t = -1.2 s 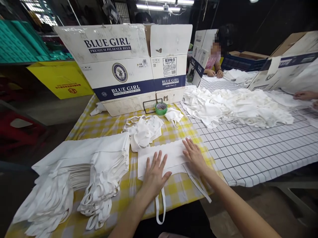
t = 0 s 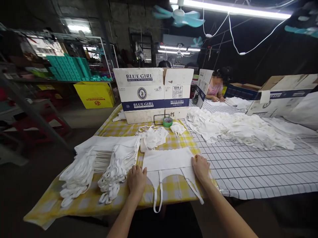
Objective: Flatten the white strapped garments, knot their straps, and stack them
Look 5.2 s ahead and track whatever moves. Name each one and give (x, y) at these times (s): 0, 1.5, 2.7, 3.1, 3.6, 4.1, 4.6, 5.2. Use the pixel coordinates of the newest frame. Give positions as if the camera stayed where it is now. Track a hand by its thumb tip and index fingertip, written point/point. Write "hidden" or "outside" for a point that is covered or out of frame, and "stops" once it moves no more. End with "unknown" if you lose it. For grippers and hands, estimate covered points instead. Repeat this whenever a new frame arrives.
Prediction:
left hand: (144, 169)/(141, 169) (150, 161)/(144, 153) (156, 158)/(156, 149) (158, 165)/(158, 154) (154, 165)/(153, 155) (151, 155)/(147, 154) (152, 154)/(150, 156) (152, 152)/(151, 151)
right hand: (195, 157)/(196, 157) (192, 153)/(193, 146) (191, 151)/(191, 146) (188, 154)/(188, 148) (192, 155)/(192, 149) (193, 154)/(193, 149) (195, 154)/(195, 150) (194, 152)/(195, 153)

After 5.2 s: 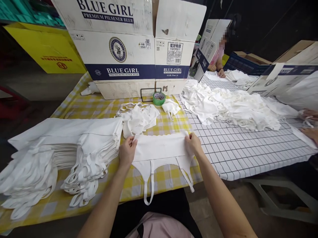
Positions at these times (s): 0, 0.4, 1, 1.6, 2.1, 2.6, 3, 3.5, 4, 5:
white strapped camisole top: (161, 150) (161, 151) (162, 151) (164, 149) (144, 158) (7, 176) (78, 135) (76, 135) (63, 137) (63, 137)
white strapped camisole top: (138, 120) (138, 120) (138, 120) (138, 120) (138, 120) (138, 120) (138, 120) (134, 126) (137, 125) (154, 158)
left hand: (137, 140)/(136, 138) (136, 139)/(136, 139) (134, 140)/(134, 137) (133, 141)/(135, 143) (57, 165)/(68, 161) outside (24, 120)/(27, 122) (34, 123)/(28, 114) (135, 139)/(130, 127) (143, 150)/(144, 147)
right hand: (188, 138)/(188, 139) (185, 134)/(187, 139) (184, 139)/(188, 140) (189, 133)/(190, 136) (193, 137)/(193, 137) (88, 143)/(95, 148) (111, 122)/(114, 125) (130, 126)/(129, 120) (140, 107)/(139, 107) (162, 154)/(159, 155)

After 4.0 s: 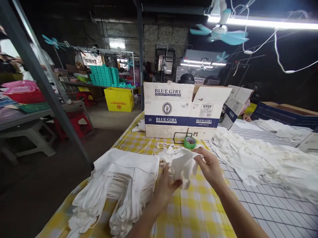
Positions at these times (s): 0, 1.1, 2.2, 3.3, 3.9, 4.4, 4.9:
white strapped camisole top: (182, 167) (190, 212) (193, 222) (184, 208) (201, 221) (197, 216) (198, 212)
left hand: (181, 182)/(174, 168) (181, 196)/(182, 193) unknown
right hand: (196, 155)/(193, 155) (203, 210)/(199, 211) outside (209, 206)/(204, 196) (205, 193)/(207, 197) (210, 185)/(208, 190) (219, 184)/(210, 186)

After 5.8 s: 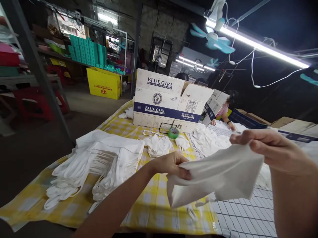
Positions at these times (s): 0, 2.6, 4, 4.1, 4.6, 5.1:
white strapped camisole top: (219, 175) (199, 225) (177, 177) (177, 176) (172, 178) (171, 179)
left hand: (193, 179)/(190, 177) (133, 195)/(126, 200) (158, 162)/(162, 159) (166, 166)/(170, 162) (189, 192)/(193, 180) (188, 193)/(194, 180)

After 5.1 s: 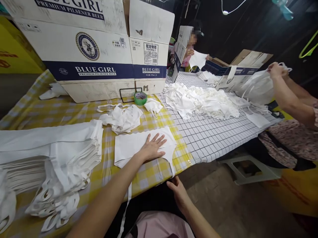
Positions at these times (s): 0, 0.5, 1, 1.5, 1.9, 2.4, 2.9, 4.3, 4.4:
right hand: (170, 182)/(170, 175) (193, 194)/(196, 203) (228, 178)/(225, 178) (183, 154)/(180, 155) (177, 153)/(174, 156) (167, 143)/(168, 148) (167, 144)/(164, 145) (164, 143)/(161, 146) (163, 143)/(161, 145)

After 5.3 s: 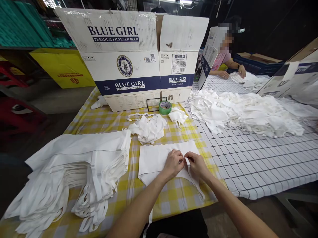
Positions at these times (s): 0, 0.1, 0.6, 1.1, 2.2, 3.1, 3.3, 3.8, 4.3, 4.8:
white strapped camisole top: (168, 161) (168, 161) (168, 160) (171, 161) (170, 168) (165, 176) (166, 173) (168, 169) (169, 166) (169, 162)
left hand: (185, 161)/(185, 165) (185, 161)/(185, 165) (188, 168)/(189, 163) (182, 161)/(187, 156) (154, 176)/(161, 165) unknown
right hand: (189, 159)/(185, 160) (189, 159)/(185, 160) (198, 167)/(193, 168) (211, 218)/(206, 210) outside (184, 217)/(187, 226) (183, 198)/(179, 198) (175, 196)/(170, 195) (171, 176)/(168, 178) (168, 168)/(164, 168)

